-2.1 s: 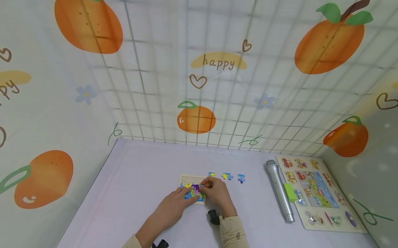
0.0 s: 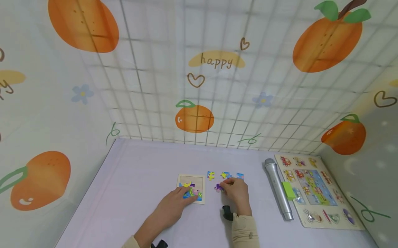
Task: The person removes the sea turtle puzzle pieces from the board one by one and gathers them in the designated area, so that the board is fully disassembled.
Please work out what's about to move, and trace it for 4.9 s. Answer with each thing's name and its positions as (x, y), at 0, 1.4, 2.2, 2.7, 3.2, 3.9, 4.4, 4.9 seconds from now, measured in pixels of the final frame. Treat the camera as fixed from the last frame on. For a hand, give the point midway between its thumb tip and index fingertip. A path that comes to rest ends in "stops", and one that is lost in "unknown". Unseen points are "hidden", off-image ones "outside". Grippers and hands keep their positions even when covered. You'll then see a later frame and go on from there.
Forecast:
purple puzzle piece: (219, 187) (239, 189) stops
right hand: (220, 184) (241, 186) (241, 186) (241, 187) (240, 185) (215, 181) (196, 183) (192, 184)

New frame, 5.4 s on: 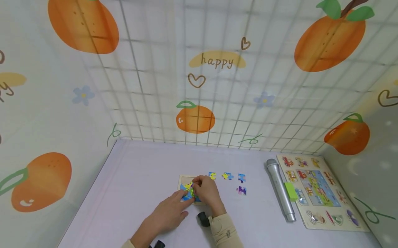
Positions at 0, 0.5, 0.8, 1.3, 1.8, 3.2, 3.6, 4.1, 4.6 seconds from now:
green, yellow and purple puzzle piece: (192, 188) (192, 188) (193, 188) (199, 188) (203, 187) (223, 188) (226, 188) stops
right hand: (192, 184) (192, 183) (193, 182) (198, 182) (203, 182) (223, 184) stops

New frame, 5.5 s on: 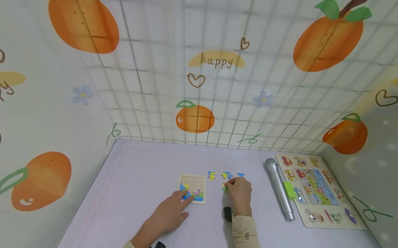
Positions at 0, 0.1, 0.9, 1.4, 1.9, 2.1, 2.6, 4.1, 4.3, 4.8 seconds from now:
right hand: (225, 184) (225, 184) (223, 180) (204, 182) (187, 184) (185, 185) (184, 186) (186, 183) (186, 183) (189, 183)

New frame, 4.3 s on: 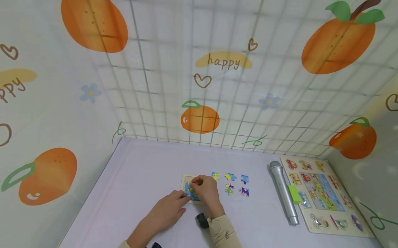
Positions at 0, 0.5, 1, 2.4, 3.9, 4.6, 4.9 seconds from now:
blue and yellow puzzle piece: (189, 187) (193, 187) (199, 186) (214, 187) stops
right hand: (190, 184) (193, 183) (200, 181) (214, 184) stops

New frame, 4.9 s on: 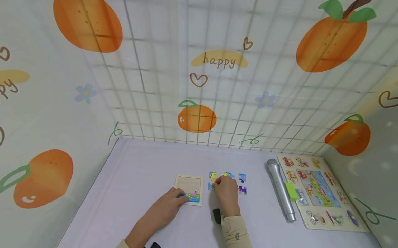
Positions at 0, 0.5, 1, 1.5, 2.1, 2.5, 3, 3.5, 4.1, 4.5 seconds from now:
right hand: (212, 184) (212, 184) (212, 184) (203, 186) (194, 193) stops

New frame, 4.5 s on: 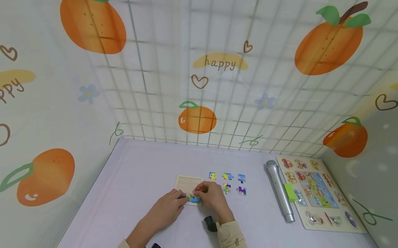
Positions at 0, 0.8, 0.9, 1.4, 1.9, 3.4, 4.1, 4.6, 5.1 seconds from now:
blue and pink corner puzzle piece: (195, 198) (204, 197) (208, 198) (224, 198) (237, 200) (242, 202) stops
right hand: (194, 193) (203, 191) (207, 191) (222, 191) (236, 193) (243, 198) (243, 198) (243, 198) (238, 195)

